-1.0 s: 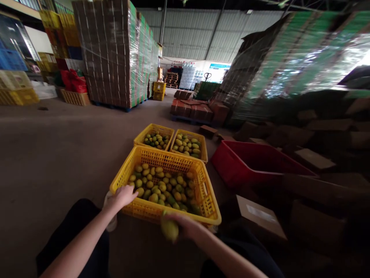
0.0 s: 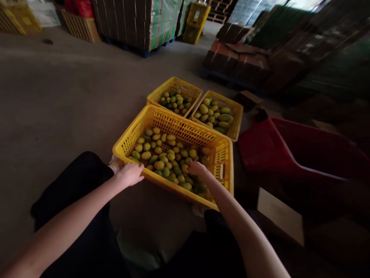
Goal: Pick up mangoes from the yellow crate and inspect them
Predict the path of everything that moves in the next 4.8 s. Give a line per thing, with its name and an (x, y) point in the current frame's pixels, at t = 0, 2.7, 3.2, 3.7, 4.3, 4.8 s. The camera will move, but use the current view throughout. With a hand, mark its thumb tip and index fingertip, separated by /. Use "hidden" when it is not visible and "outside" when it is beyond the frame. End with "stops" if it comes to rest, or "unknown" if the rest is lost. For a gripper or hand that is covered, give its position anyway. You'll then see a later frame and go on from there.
pale green mango: hidden hidden (207, 212) (201, 171) (202, 185) (196, 173)
large bumpy yellow mango: hidden (175, 144) (184, 168) (176, 166) (181, 173) (176, 164)
left hand: (143, 176)/(141, 168) (177, 148)/(175, 142) (181, 168)/(184, 168) (183, 156)/(182, 156) (178, 154)/(186, 161) (179, 151)/(179, 156)

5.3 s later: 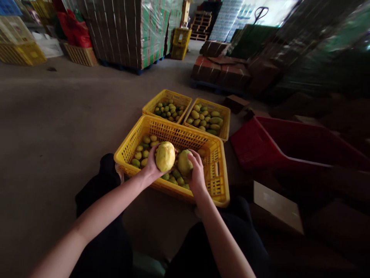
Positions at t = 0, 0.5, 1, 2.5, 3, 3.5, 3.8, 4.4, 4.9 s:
pale green mango: (181, 157) (175, 149) (157, 151) (166, 161) (168, 165) (166, 158) (166, 163) (164, 159) (164, 157)
large bumpy yellow mango: (165, 157) (166, 159) (193, 159) (183, 167) (183, 170) (183, 167) (188, 169) (184, 167) (178, 168)
left hand: (160, 143)/(172, 147) (163, 145)/(171, 148) (154, 137)/(162, 142) (162, 151)/(164, 151) (172, 155)/(172, 157) (164, 140)/(168, 144) (167, 142)/(169, 152) (165, 144)/(168, 146) (164, 145)/(167, 148)

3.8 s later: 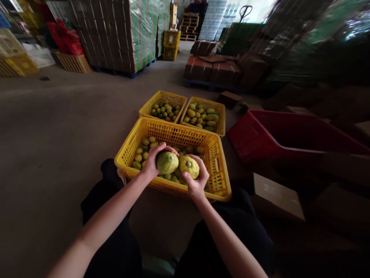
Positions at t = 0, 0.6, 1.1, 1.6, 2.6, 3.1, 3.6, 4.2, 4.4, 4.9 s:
pale green mango: (167, 162) (165, 159) (164, 157) (163, 159) (168, 156) (171, 156) (175, 153) (166, 152) (166, 152) (165, 148)
large bumpy yellow mango: (188, 167) (185, 165) (179, 167) (180, 168) (180, 167) (190, 162) (195, 162) (192, 160) (191, 158) (196, 155)
left hand: (166, 142)/(169, 152) (164, 144)/(168, 146) (163, 145)/(166, 148) (160, 150)/(164, 149) (168, 149)/(167, 149) (175, 170)/(175, 148) (172, 154)/(172, 142) (164, 138)/(174, 140) (163, 136)/(173, 139) (158, 138)/(171, 138)
right hand: (182, 170)/(185, 158) (182, 164)/(184, 155) (175, 159)/(181, 160) (178, 159)/(180, 160) (180, 158)/(175, 161) (181, 171)/(192, 156) (200, 163)/(198, 155) (200, 153)/(191, 152) (198, 154)/(195, 149) (204, 152)/(198, 149)

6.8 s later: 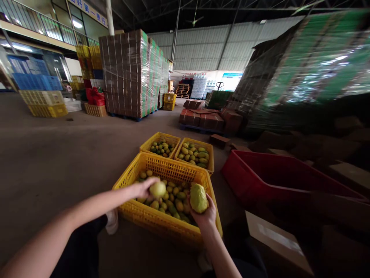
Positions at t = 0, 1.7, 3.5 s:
left hand: (149, 169)/(155, 171) (166, 178)/(175, 179) (168, 172)/(169, 175)
right hand: (202, 194)/(198, 189) (108, 242)/(102, 245) unknown

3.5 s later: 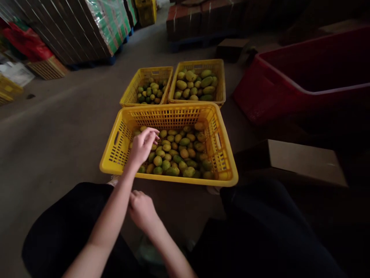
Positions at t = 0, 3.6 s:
left hand: (155, 132)/(159, 133) (107, 139)/(117, 135)

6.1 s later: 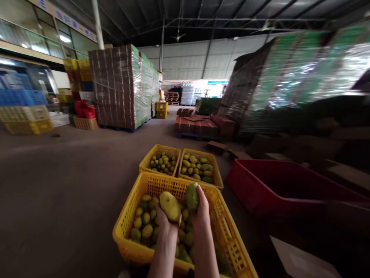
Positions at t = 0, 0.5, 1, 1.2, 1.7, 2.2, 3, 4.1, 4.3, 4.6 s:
smooth yellow mango: (170, 206) (175, 212) (174, 207) (178, 209) (172, 208) (166, 205) (175, 209) (171, 205) (174, 204) (196, 204)
dark green mango: (193, 197) (205, 207) (195, 208) (202, 210) (196, 211) (189, 204) (156, 196) (148, 195) (155, 194) (176, 201)
left hand: (161, 196)/(169, 193) (163, 205)/(169, 202) (163, 196)/(171, 190) (170, 198)/(177, 193) (164, 197)/(172, 194) (159, 197)/(167, 190) (148, 190)/(156, 187) (138, 190)/(149, 184) (144, 189)/(158, 186) (174, 198)/(175, 199)
right hand: (195, 186)/(193, 186) (212, 195)/(206, 197) (202, 199)/(194, 201) (212, 200)/(201, 200) (206, 204)/(199, 202) (198, 199)/(193, 192) (165, 212)/(177, 196) (167, 198)/(172, 197) (170, 198)/(174, 195) (197, 197)/(198, 196)

